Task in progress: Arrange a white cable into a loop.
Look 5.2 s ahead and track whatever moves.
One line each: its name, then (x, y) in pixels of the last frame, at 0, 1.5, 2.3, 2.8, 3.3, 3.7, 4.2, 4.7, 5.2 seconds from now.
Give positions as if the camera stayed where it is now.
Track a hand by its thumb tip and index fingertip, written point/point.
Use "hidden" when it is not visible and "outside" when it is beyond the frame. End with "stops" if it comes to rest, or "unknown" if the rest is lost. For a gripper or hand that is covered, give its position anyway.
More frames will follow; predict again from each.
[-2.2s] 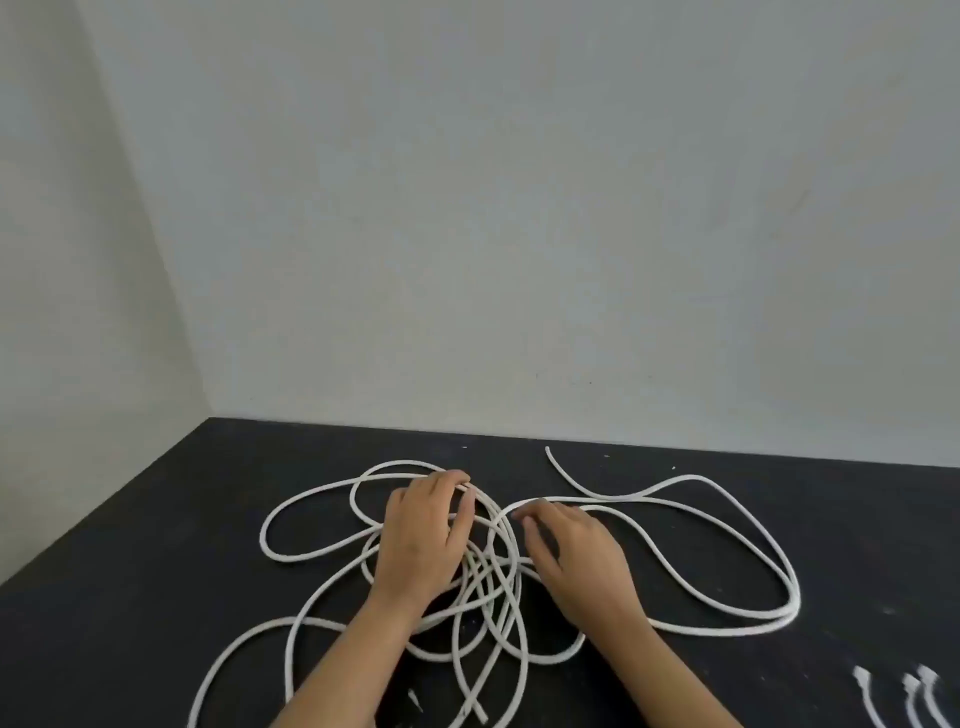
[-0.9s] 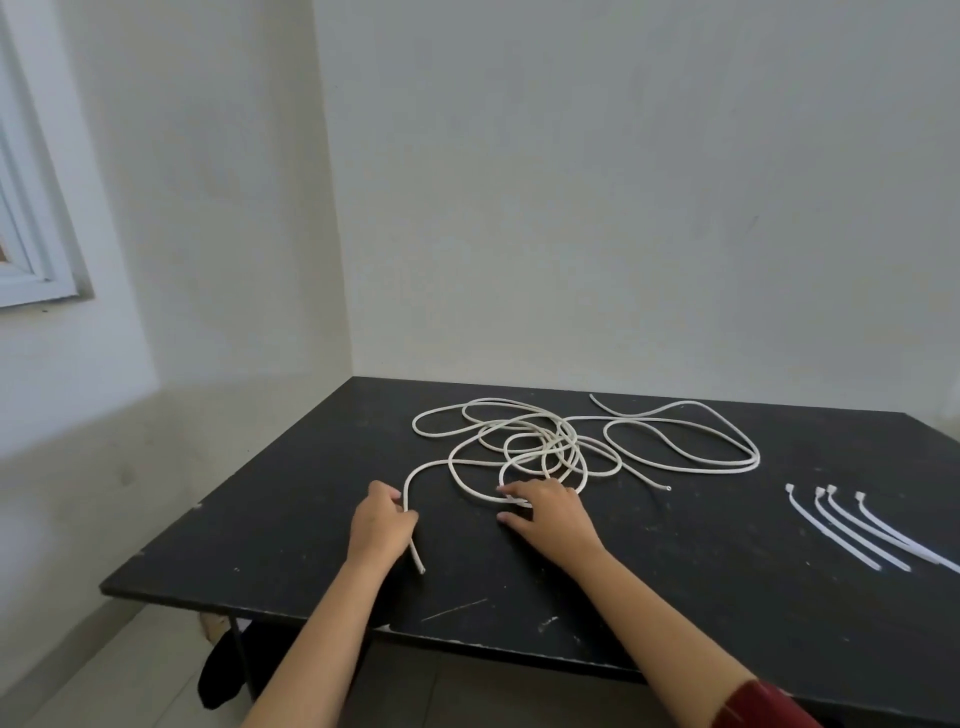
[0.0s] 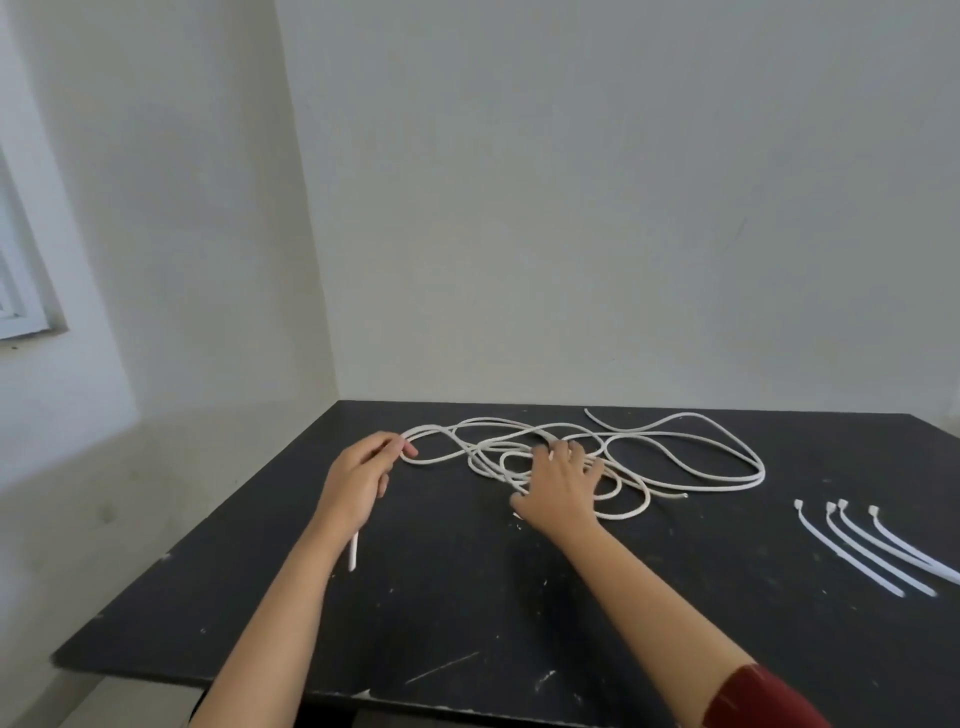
white cable: (450, 438) (476, 412) (508, 512) (519, 511) (493, 460) (491, 443) (456, 427) (449, 395) (423, 411)
left hand: (396, 436)/(415, 457) (426, 437)/(442, 440) (515, 443)/(520, 506) (510, 485)/(510, 505) (466, 437)/(482, 443) (459, 435)/(483, 424) (416, 388)/(441, 412) (410, 355)/(426, 359) (393, 379)/(395, 375)
right hand: (517, 494)/(534, 453) (517, 433)/(508, 431) (515, 493)/(523, 467) (523, 475)/(518, 476) (521, 433)/(506, 456) (517, 422)/(512, 439) (473, 387)/(466, 412) (469, 414)/(456, 429) (511, 494)/(474, 500)

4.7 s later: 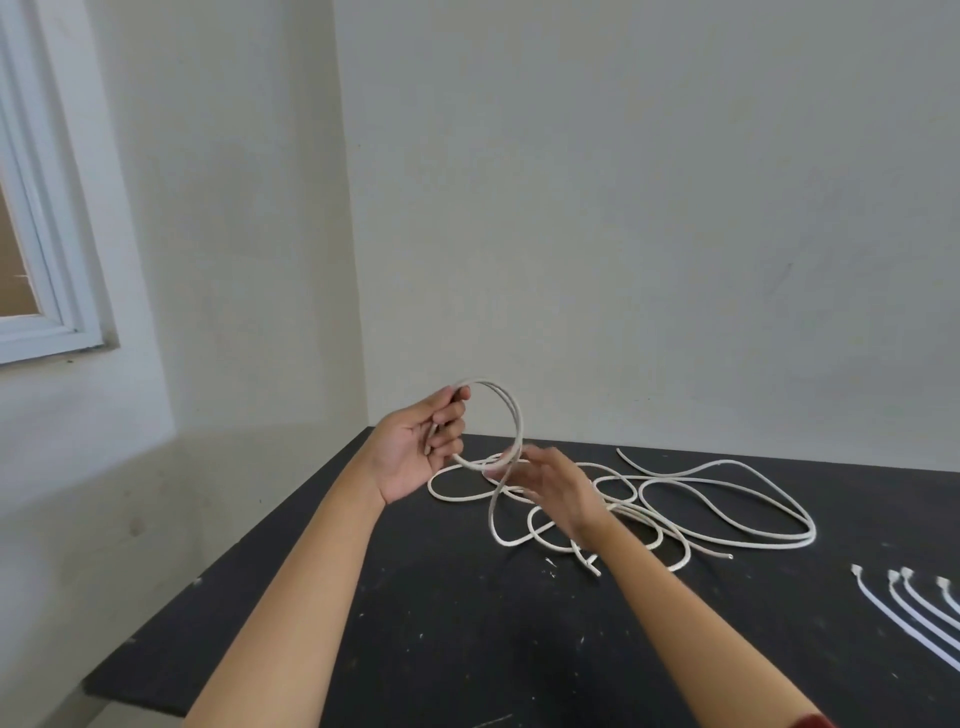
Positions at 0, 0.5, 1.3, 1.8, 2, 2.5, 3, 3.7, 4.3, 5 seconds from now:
white cable: (483, 431) (455, 444) (483, 448) (521, 471) (525, 477) (522, 438) (490, 449) (526, 465) (582, 545) (589, 580)
left hand: (454, 393)/(470, 398) (433, 414)/(436, 411) (471, 412)/(488, 424) (499, 436)/(517, 458) (505, 421)/(513, 457) (475, 390)/(480, 414) (445, 413)/(460, 425) (500, 433)/(515, 449) (580, 476)/(584, 509) (578, 454)/(594, 513)
right hand: (511, 456)/(494, 469) (547, 539)/(508, 544) (517, 415)/(484, 417) (525, 422)/(519, 420) (525, 424)/(527, 412) (554, 465)/(551, 443) (552, 527)/(527, 509) (533, 510)/(528, 507) (588, 457)/(568, 469) (588, 496)/(590, 506)

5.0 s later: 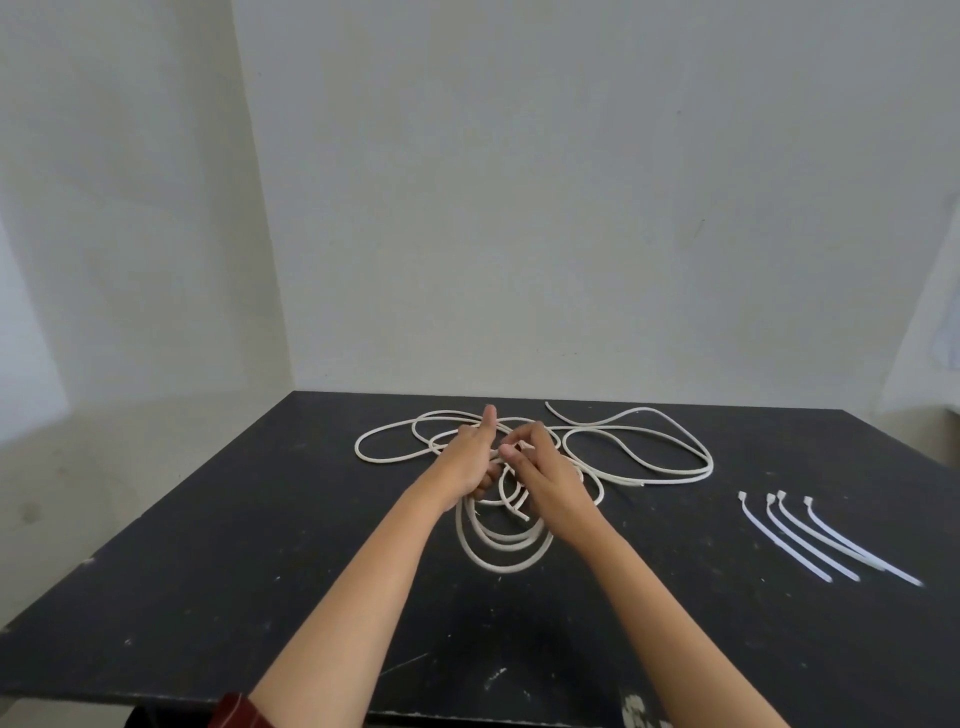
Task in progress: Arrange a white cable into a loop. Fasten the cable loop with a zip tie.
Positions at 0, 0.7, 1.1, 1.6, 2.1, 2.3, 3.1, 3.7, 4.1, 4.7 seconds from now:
white cable: (504, 522) (540, 510) (598, 524) (625, 536) (625, 539) (628, 535) (627, 526) stops
white zip tie: (780, 543) (780, 543) (780, 543) (780, 543) (780, 543) (780, 543) (699, 451) (642, 460) (633, 473) (628, 490)
left hand: (496, 404)/(511, 460) (535, 439)/(543, 455) (589, 459)/(609, 471) (613, 470)/(627, 487) (625, 486)/(626, 497) (622, 483)/(621, 496) (609, 478)/(612, 488) (605, 476)/(608, 482) (610, 469)/(612, 477) (610, 470)/(616, 481)
right hand: (503, 444)/(505, 454) (562, 443)/(561, 453) (618, 459)/(620, 472) (643, 479)/(646, 494) (641, 479)/(643, 493) (647, 475)/(639, 489) (706, 457)/(695, 449) (632, 464)/(617, 463) (627, 484)/(614, 476) (625, 502)/(613, 495)

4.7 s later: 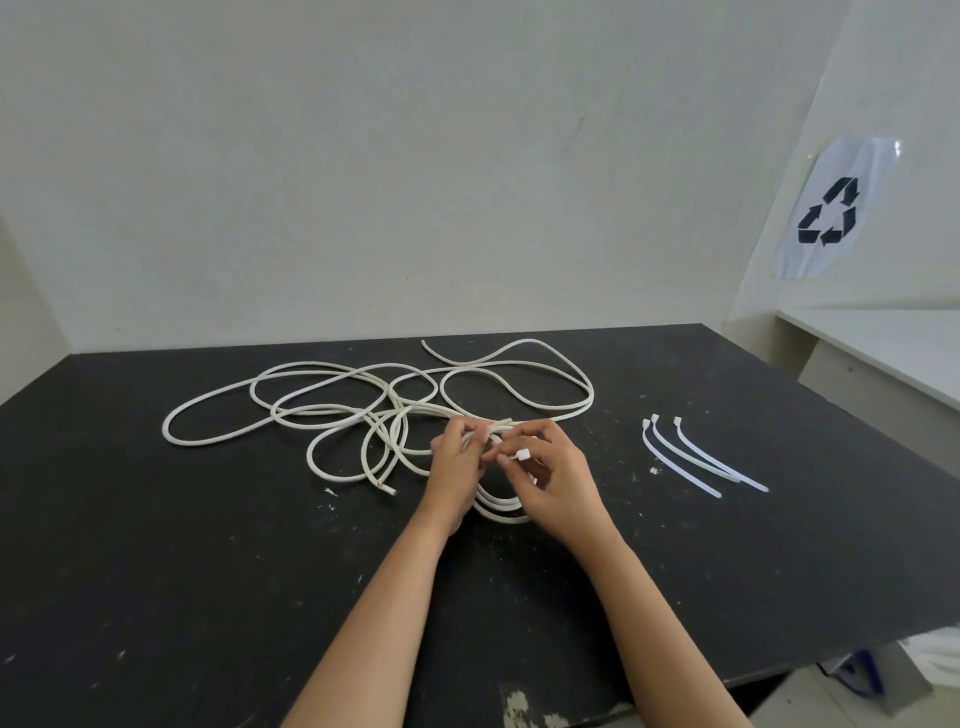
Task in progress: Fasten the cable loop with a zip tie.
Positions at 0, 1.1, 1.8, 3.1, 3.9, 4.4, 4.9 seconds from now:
white zip tie: (507, 446) (503, 453) (505, 427) (499, 416) (503, 431) stops
left hand: (488, 422)/(495, 432) (491, 426)/(500, 427) (494, 426)/(499, 426) (488, 422)/(502, 411) (494, 428)/(505, 422) (498, 426)/(503, 417) (497, 426)/(501, 407)
right hand: (504, 459)/(490, 455) (497, 468)/(481, 462) (501, 447)/(513, 446) (502, 406)/(505, 389) (503, 402)/(504, 399) (518, 398)/(508, 395) (526, 401)/(508, 391)

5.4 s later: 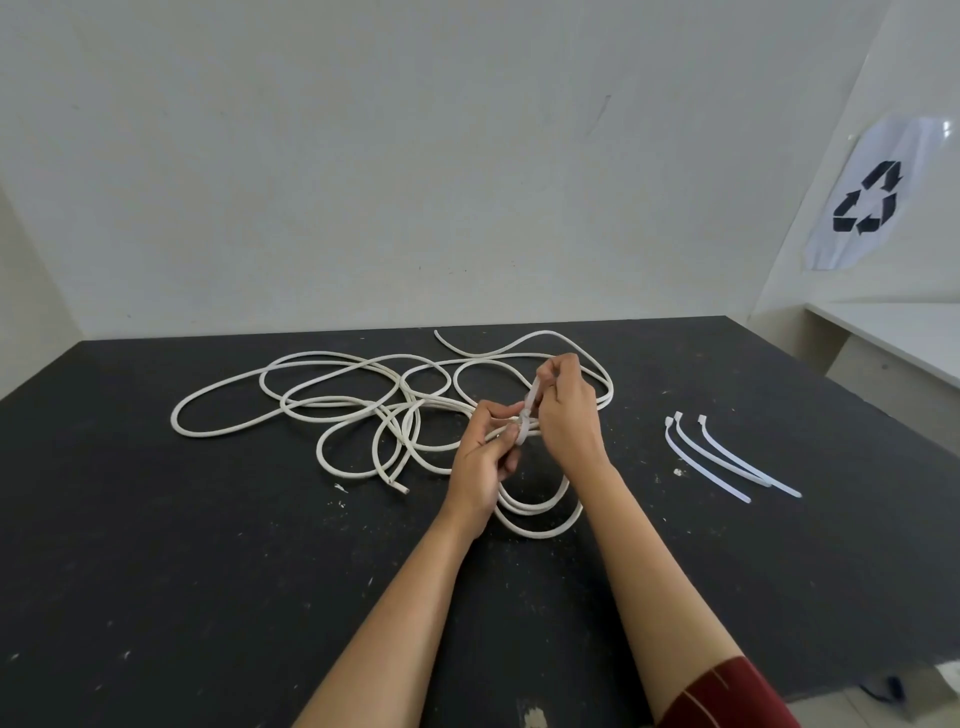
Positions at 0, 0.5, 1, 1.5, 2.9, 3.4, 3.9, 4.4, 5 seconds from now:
white cable: (534, 488) (532, 490) (533, 491) (536, 495) (493, 435) (502, 461) (497, 473) (501, 476) (501, 480)
white zip tie: (526, 411) (513, 402) (510, 408) (529, 399) (489, 354) (483, 375) (472, 381) (493, 377) (486, 378)
left hand: (518, 426)/(523, 417) (515, 411)/(508, 414) (510, 414)/(514, 425) (525, 423)/(521, 437) (446, 398)/(470, 414) (453, 412)/(491, 424) (484, 412)/(483, 417) (477, 404)/(477, 427) (467, 405)/(460, 429)
right hand: (554, 378)/(541, 379) (518, 371)/(516, 374) (511, 389)/(510, 392) (537, 363)/(536, 366) (526, 402)/(498, 413) (517, 404)/(512, 414) (512, 412)/(507, 420) (491, 416)/(480, 420) (485, 420)/(473, 429)

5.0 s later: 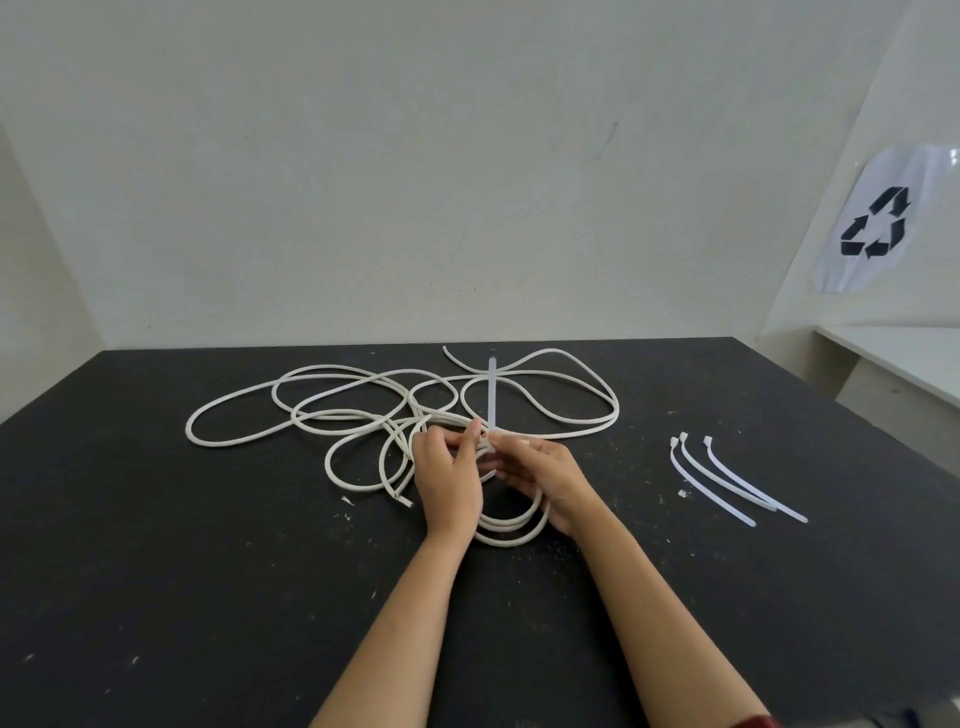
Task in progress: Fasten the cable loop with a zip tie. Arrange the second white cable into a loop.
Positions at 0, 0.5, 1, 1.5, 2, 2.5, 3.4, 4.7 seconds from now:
white cable: (506, 497) (531, 437) (603, 369) (606, 365) (583, 374) stops
white zip tie: (492, 396) (528, 362) (608, 327) (608, 332) (576, 342) (576, 348) (578, 369) (578, 369)
white cable: (391, 438) (391, 438) (391, 438) (391, 438) (391, 438) (391, 438) (391, 438) (398, 327)
left hand: (473, 421)/(466, 445) (484, 408)/(516, 425) (557, 336)/(568, 351) (554, 369)/(559, 379) (549, 380)/(538, 401) (516, 366)/(527, 376) (332, 495)/(316, 490) (297, 356)/(300, 348)
right hand: (491, 437)/(478, 446) (551, 385)/(547, 412) (628, 332)/(609, 347) (625, 335)/(617, 353) (595, 339)/(601, 338) (566, 348)/(561, 342) (426, 499)/(428, 496) (428, 299)/(399, 283)

